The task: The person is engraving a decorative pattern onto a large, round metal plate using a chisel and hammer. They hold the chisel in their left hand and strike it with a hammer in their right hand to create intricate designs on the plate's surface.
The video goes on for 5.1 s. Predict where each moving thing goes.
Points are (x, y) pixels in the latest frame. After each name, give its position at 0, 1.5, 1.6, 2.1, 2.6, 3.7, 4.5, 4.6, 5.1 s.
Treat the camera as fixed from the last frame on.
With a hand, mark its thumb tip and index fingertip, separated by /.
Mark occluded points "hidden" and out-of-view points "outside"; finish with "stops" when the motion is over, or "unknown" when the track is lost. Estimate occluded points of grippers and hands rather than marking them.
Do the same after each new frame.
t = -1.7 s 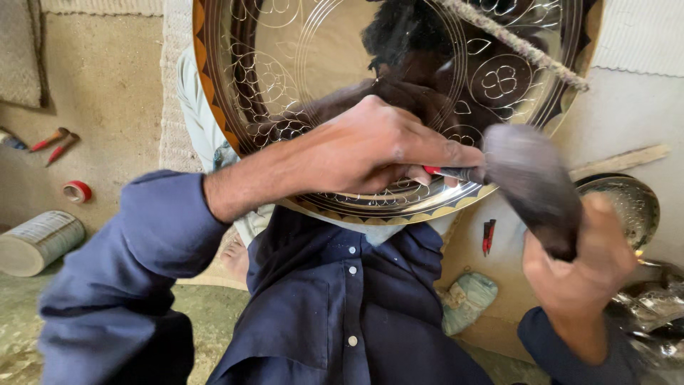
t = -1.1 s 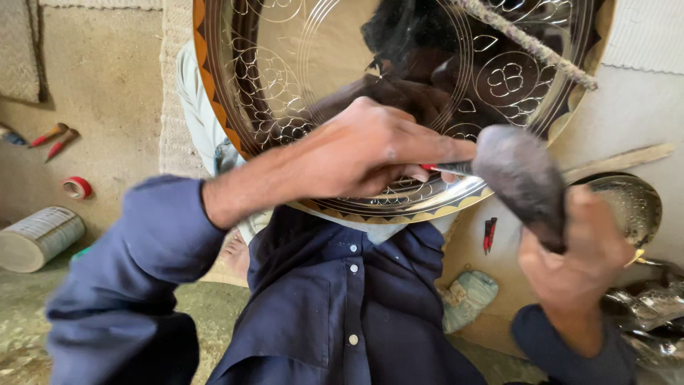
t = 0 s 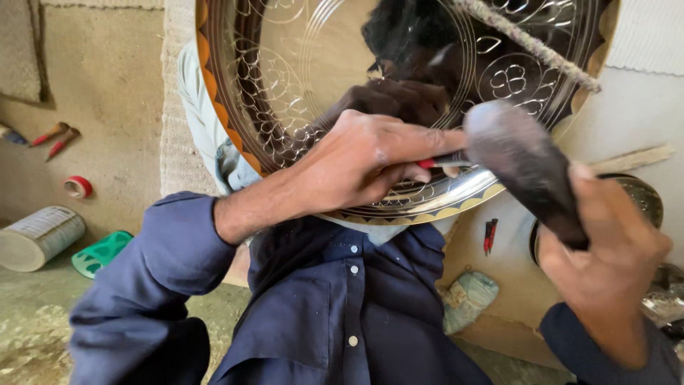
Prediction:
small chisel with red band: (442, 160) (400, 138) (388, 131) (373, 140) (440, 164) (444, 166) (407, 137) (414, 140) (441, 176)
dark wooden mallet: (529, 173) (499, 136) (572, 98) (484, 122) (534, 169) (520, 173) (564, 133) (655, 175) (526, 187)
left hand: (424, 171)/(463, 134) (387, 150)/(411, 103) (388, 150)/(392, 107) (387, 151)/(369, 113) (420, 178)/(462, 140) (425, 177)/(467, 140) (399, 162)/(418, 114) (398, 164)/(419, 111) (416, 187)/(460, 151)
right hand: (541, 221)/(572, 188) (567, 190)/(579, 141) (569, 177)/(576, 155) (575, 172)/(530, 84) (552, 209)/(587, 167) (538, 216)/(586, 170) (566, 206)/(602, 157) (585, 204)/(601, 197) (537, 227)/(590, 183)

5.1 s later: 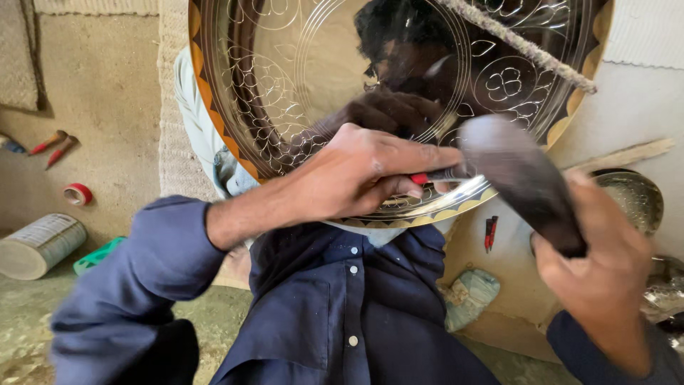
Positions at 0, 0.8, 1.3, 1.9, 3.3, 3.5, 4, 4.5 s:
small chisel with red band: (439, 175) (449, 228) (437, 165) (439, 175) (430, 163) (438, 171) (434, 220) (407, 148)
dark wooden mallet: (526, 185) (524, 283) (541, 204) (560, 201) (523, 172) (523, 180) (555, 261) (550, 185)
left hand: (414, 187)/(457, 150) (414, 221)/(468, 243) (411, 188)/(458, 146) (419, 190)/(468, 151) (416, 185)/(447, 141) (414, 188)/(458, 151) (392, 214)/(461, 209) (396, 174)/(419, 118)
right hand: (537, 225)/(590, 180) (487, 257)/(560, 283) (462, 225)/(536, 211) (525, 235)/(552, 212) (533, 222)/(577, 160) (534, 233)/(581, 174) (512, 256)/(532, 242) (538, 216)/(610, 175)

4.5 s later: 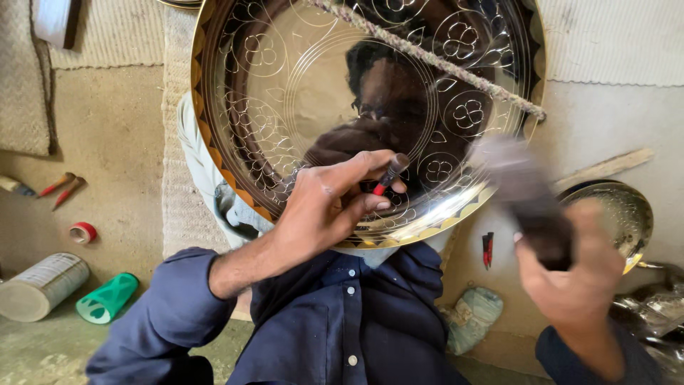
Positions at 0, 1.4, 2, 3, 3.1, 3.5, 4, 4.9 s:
small chisel with red band: (388, 176) (417, 222) (414, 219) (360, 175) (359, 176) (382, 182) (402, 186) (416, 238)
dark wooden mallet: (527, 203) (580, 281) (502, 242) (474, 146) (456, 160) (497, 154) (612, 221) (491, 267)
left hand: (380, 200)/(395, 149) (378, 219)/(440, 211) (361, 219)/(429, 205) (365, 200)/(360, 156) (366, 201)/(358, 160) (384, 206)/(387, 161) (393, 215)/(413, 167) (389, 243)/(442, 229)
right hand: (521, 233)/(577, 192) (507, 286)/(603, 287) (491, 279)/(530, 246) (532, 216)/(503, 137) (530, 220)/(490, 140) (550, 216)/(536, 131) (544, 247)/(577, 245) (467, 283)/(520, 264)

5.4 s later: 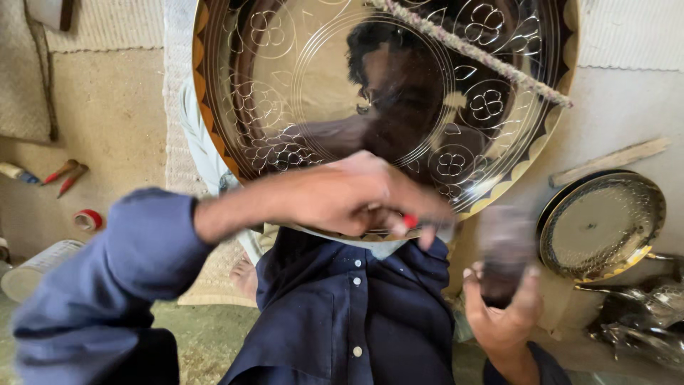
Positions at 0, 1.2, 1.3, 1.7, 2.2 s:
small chisel with red band: (427, 225) (370, 164) (367, 162) (388, 172) (394, 174)
dark wooden mallet: (504, 257) (473, 161) (494, 139) (477, 166) (500, 174)
left hand: (385, 224)/(457, 222) (373, 190)/(368, 149) (374, 186)/(366, 142) (380, 198)/(393, 154) (390, 198)/(412, 150)
right hand: (472, 275)/(532, 265) (559, 227)/(514, 139) (553, 211)/(534, 110) (548, 237)/(519, 152) (556, 246)/(546, 166)

